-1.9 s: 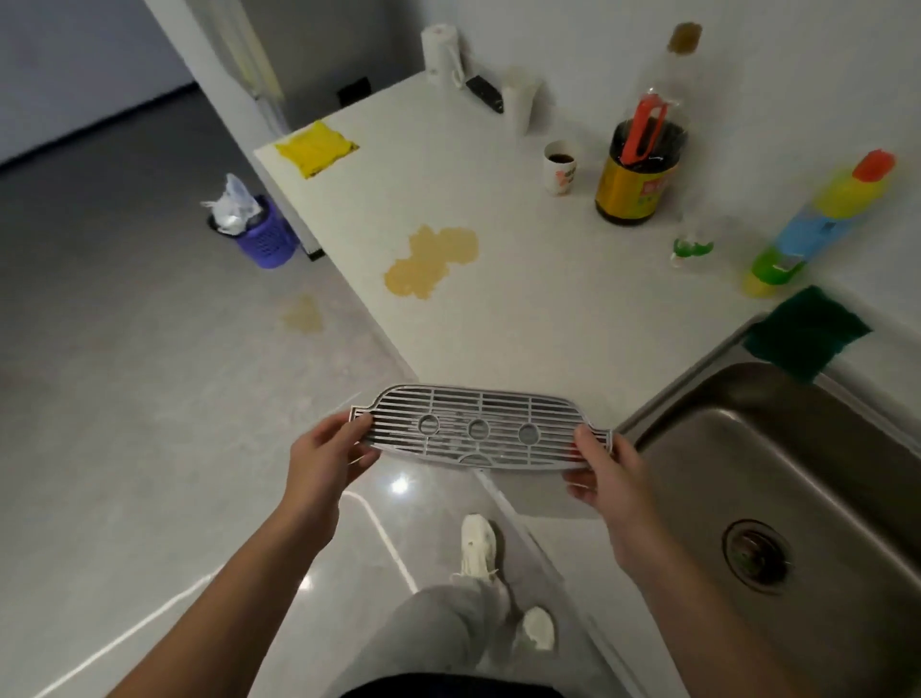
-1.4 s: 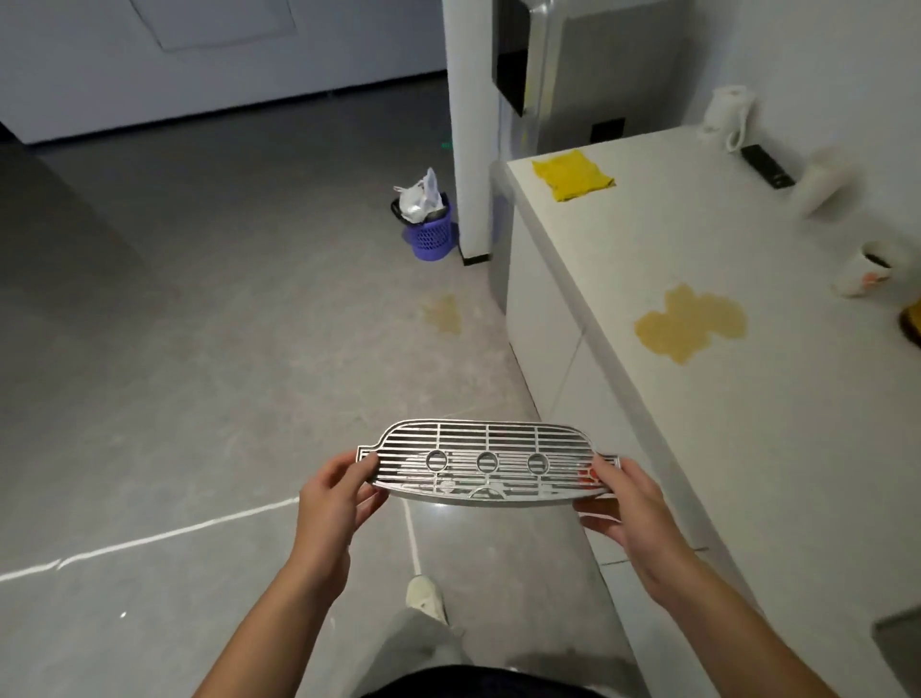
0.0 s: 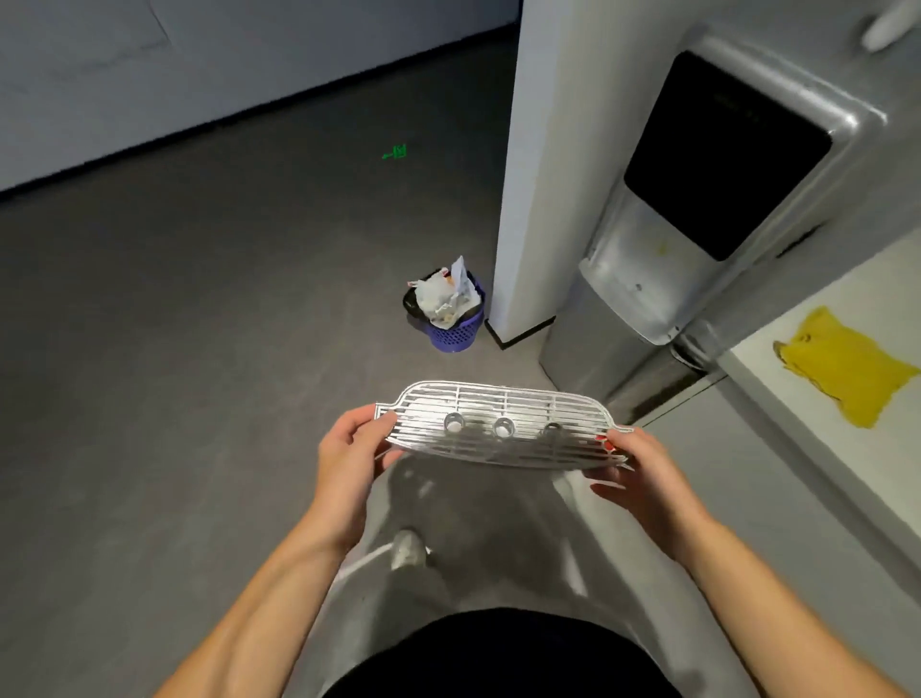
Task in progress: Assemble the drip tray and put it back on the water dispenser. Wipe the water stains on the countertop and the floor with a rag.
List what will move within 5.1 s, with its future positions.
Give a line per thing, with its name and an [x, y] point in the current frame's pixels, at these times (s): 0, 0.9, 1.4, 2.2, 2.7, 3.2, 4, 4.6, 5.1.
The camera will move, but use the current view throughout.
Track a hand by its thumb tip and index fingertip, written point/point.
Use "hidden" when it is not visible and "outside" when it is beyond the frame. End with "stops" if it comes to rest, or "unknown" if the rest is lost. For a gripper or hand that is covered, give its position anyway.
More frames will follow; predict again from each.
silver slotted drip tray: [504, 427] [577, 307] [610, 311] [620, 316] [623, 315] [626, 306] [607, 293] stops
yellow rag: [845, 366] [845, 366] [845, 366] [845, 366] [845, 366] [845, 366] [845, 370] outside outside
left hand: [394, 415]/[396, 413] [529, 242]/[535, 242] [578, 245]/[582, 246] [586, 258]/[588, 264] [590, 255]/[593, 262] [594, 252]/[593, 251] [718, 268]/[744, 252] outside outside
right hand: [602, 434]/[597, 441] [655, 310]/[654, 321] [661, 329]/[655, 329] [669, 331]/[662, 329] [671, 332]/[664, 332] [674, 324]/[676, 341] [791, 366]/[825, 379] outside outside

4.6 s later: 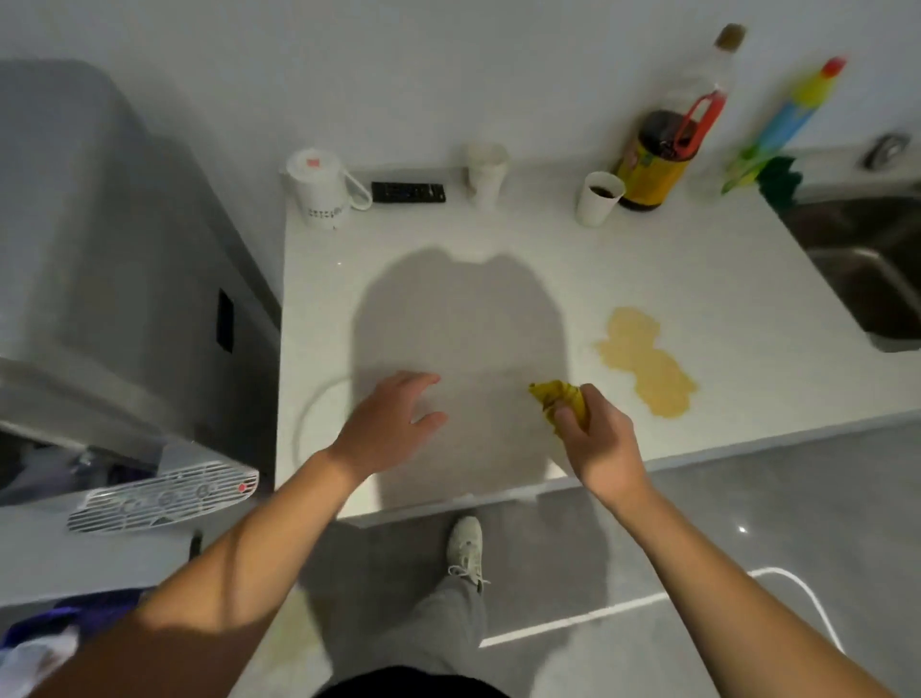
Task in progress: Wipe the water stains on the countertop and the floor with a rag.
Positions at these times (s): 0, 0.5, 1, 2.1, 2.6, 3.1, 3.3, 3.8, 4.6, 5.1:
yellow rag: [563, 404] [715, 378] [699, 355] [650, 317] [657, 354] [638, 393] [620, 343] [589, 305] [639, 424] [579, 338]
left hand: [442, 415]/[436, 379] [557, 372]/[541, 336] [556, 370]/[538, 328] [538, 363]/[516, 330] [546, 361]/[515, 329] [540, 359]/[522, 327] [534, 363]/[517, 332] [533, 358]/[517, 328] [512, 430]/[496, 387] [511, 426]/[496, 381]
right hand: [560, 407]/[573, 426] [723, 376]/[736, 382] [700, 364]/[694, 345] [630, 324]/[632, 297] [651, 373]/[635, 338] [604, 379]/[634, 360] [589, 337]/[609, 314] [580, 299]/[603, 276] [619, 443]/[640, 402] [563, 356]/[575, 313]

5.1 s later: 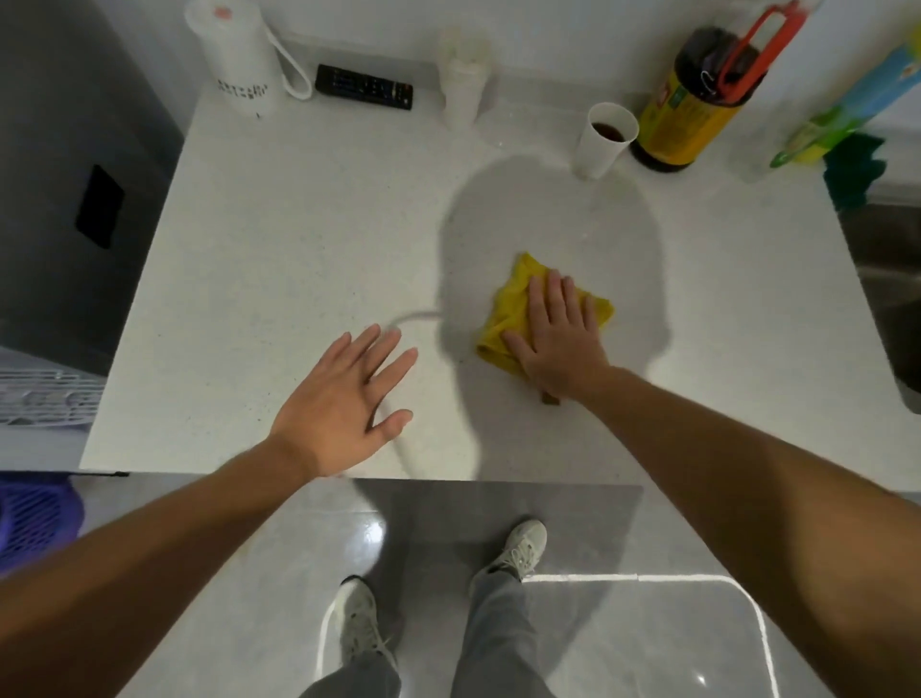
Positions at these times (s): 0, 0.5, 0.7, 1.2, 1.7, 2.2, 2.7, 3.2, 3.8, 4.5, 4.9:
yellow rag: [540, 315] [584, 430] [605, 415] [542, 269] [654, 418] [519, 369] [513, 613] outside outside [159, 615] [216, 596]
left hand: [406, 406]/[407, 347] [404, 406]/[405, 346] [399, 408]/[401, 353] [406, 408]/[407, 348] [407, 407]/[405, 349] [400, 404]/[388, 355] [295, 563]/[289, 576] outside outside [92, 596]/[98, 592] [151, 554]/[150, 534]
right hand: [505, 333]/[537, 283] [551, 452]/[582, 396] [570, 420]/[615, 384] [511, 287]/[534, 241] [619, 431]/[653, 377] [490, 388]/[515, 336] [526, 604]/[525, 625] outside outside [157, 621]/[168, 625] [223, 601]/[225, 586]

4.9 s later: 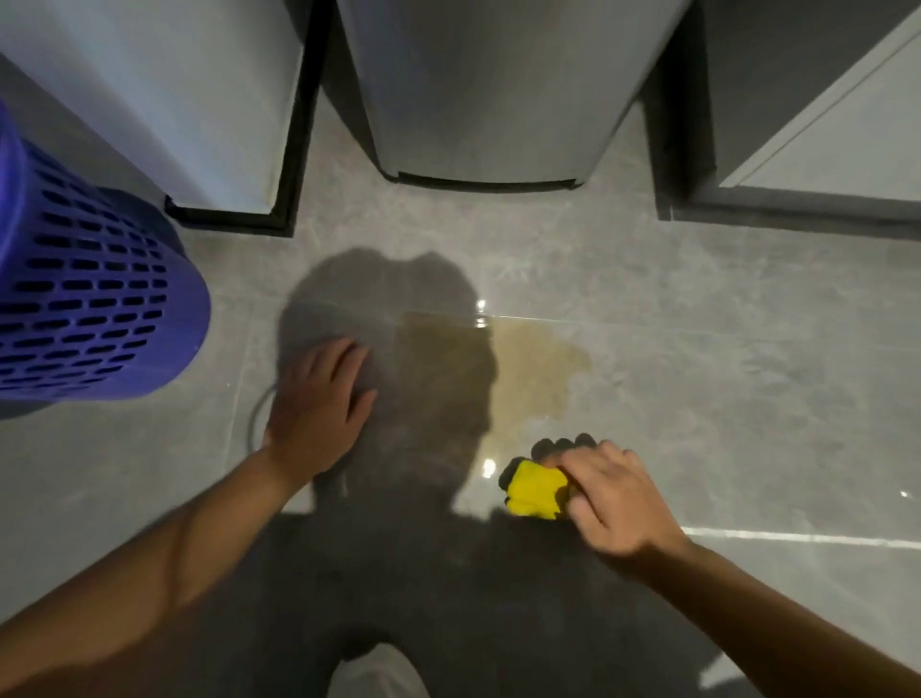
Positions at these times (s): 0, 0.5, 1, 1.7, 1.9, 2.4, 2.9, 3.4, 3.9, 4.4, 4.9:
yellow rag: [540, 489] [588, 356] [592, 407] [561, 393] [540, 463] [489, 320] [487, 463] [440, 264] [484, 365] [421, 295] [450, 374]
left hand: [367, 390]/[353, 354] [370, 393]/[358, 351] [369, 392]/[358, 348] [369, 401]/[361, 347] [347, 438]/[331, 346] [327, 486]/[294, 372] [322, 494]/[293, 379] [320, 490]/[293, 375] [320, 491]/[291, 372] [323, 488]/[287, 379] [322, 496]/[292, 387]
right hand: [570, 500]/[551, 467] [591, 366]/[582, 336] [558, 446]/[570, 391] [525, 439]/[538, 378] [484, 507]/[526, 452] [458, 370]/[463, 299] [415, 494]/[471, 454] [398, 309]/[421, 241] [481, 422]/[460, 359] [362, 314]/[415, 267] [452, 431]/[431, 372]

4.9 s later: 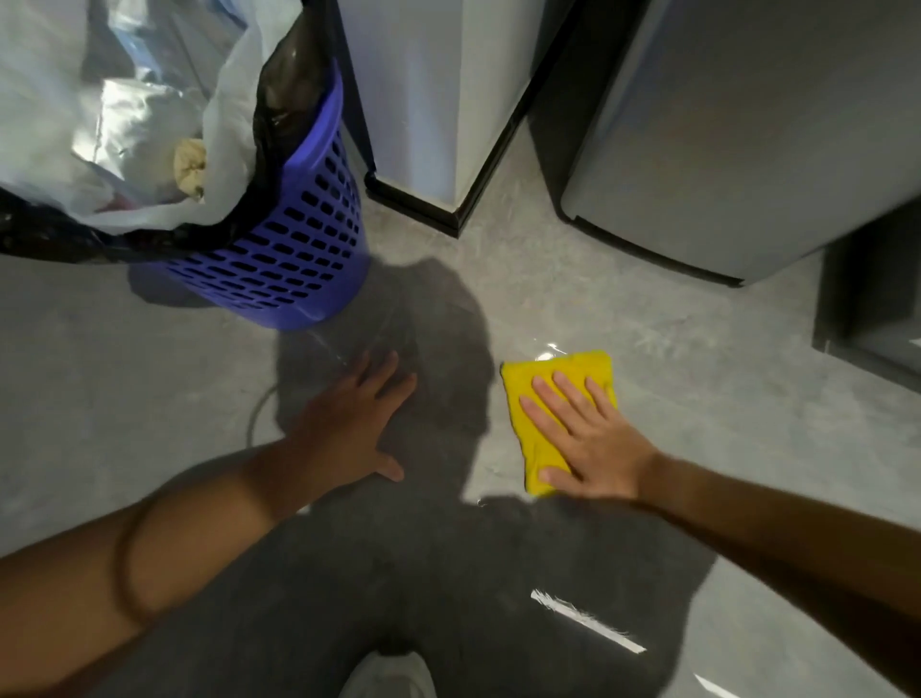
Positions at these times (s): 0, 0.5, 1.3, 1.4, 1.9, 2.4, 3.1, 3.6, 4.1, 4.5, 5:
yellow rag: [558, 417] [565, 269] [763, 476] [770, 406] [638, 553] [571, 552] [738, 595] [634, 404] outside hidden hidden
left hand: [405, 485]/[412, 371] [404, 483]/[412, 369] [442, 468]/[473, 346] [443, 466]/[474, 345] [447, 472]/[480, 352] [397, 500]/[405, 379] [468, 516]/[518, 396] [460, 506]/[522, 401] [550, 657]/[513, 540] unknown
right hand: [543, 474]/[537, 407] [512, 293]/[549, 248] [693, 458]/[769, 444] [705, 400]/[772, 381] [581, 593]/[614, 522] [493, 587]/[548, 524] [670, 611]/[720, 564] [601, 427]/[609, 406] outside unknown

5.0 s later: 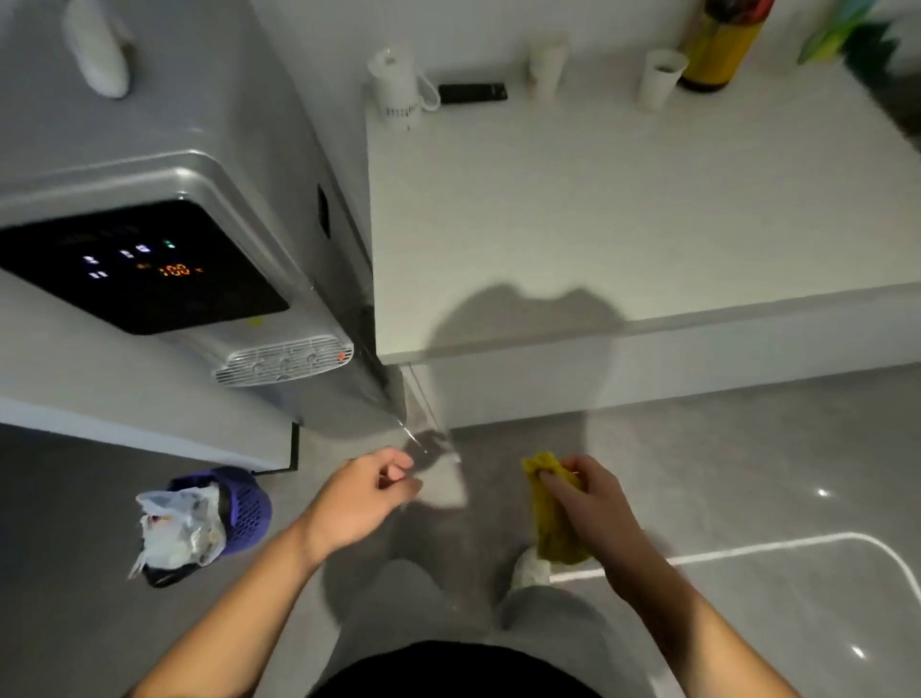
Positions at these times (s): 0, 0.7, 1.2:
yellow rag: [554, 508] [654, 228] [650, 231]
left hand: [414, 486]/[413, 475] [523, 258]/[519, 228] [545, 255]/[529, 236]
right hand: [542, 472]/[547, 481] [640, 211]/[650, 217] [636, 219]/[642, 211]

